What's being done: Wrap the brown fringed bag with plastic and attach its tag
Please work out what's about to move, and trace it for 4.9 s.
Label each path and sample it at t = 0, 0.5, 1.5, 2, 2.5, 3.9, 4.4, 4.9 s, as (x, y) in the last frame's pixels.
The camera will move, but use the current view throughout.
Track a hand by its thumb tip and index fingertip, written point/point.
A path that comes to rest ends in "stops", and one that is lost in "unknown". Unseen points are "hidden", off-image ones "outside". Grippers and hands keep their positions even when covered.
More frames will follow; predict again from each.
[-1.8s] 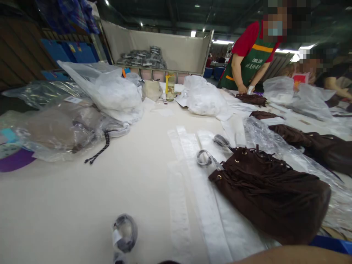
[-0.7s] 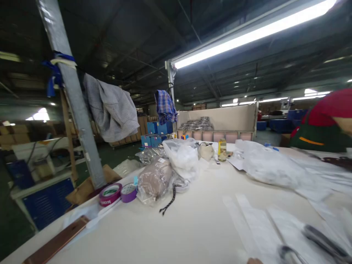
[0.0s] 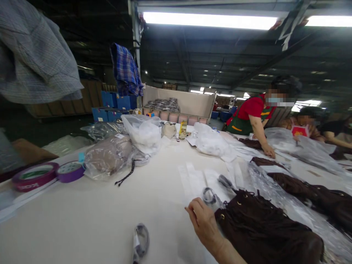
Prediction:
brown fringed bag: (139, 253) (139, 253) outside outside outside outside outside hidden
translucent plastic strip: (191, 227) (190, 248) (188, 245) (177, 259) (187, 239) outside outside outside
right hand: (190, 205)/(190, 213) (196, 216)/(194, 224) outside/(213, 241) outside outside unknown

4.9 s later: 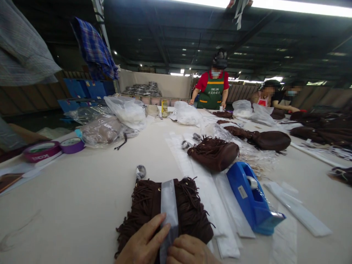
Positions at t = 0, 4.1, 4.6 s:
brown fringed bag: (164, 216) (168, 192) (168, 195)
translucent plastic strip: (169, 213) (171, 190) (172, 191)
left hand: (154, 240)/(170, 226) (163, 219)/(167, 222) (164, 225)/(178, 217)

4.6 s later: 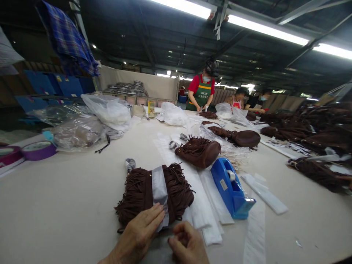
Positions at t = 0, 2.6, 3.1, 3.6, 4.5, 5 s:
translucent plastic strip: (159, 191) (160, 193) (160, 192) (159, 180) hidden hidden
piece of clear tape: hidden hidden hidden hidden (243, 189) (250, 209)
left hand: (152, 224)/(165, 214) (154, 234)/(165, 219) (157, 210)/(151, 195) (158, 199)/(162, 191) unknown

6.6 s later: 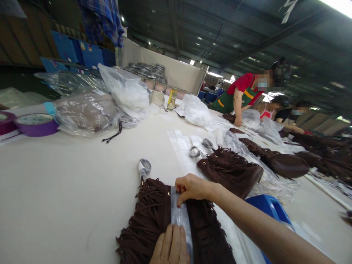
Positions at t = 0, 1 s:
brown fringed bag: (173, 227) outside
translucent plastic strip: (180, 216) outside
left hand: (178, 248)/(182, 230) outside/(160, 244)
right hand: (180, 200)/(180, 192) (210, 242)/(197, 234)

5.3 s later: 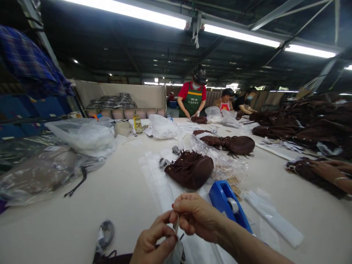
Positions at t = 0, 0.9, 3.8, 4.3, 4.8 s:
tan paper tag: (176, 238) (173, 255) hidden hidden (130, 252)
left hand: (174, 237)/(174, 244) (166, 231)/(171, 233) unknown
right hand: (174, 207)/(178, 210) (182, 263)/(184, 259) unknown

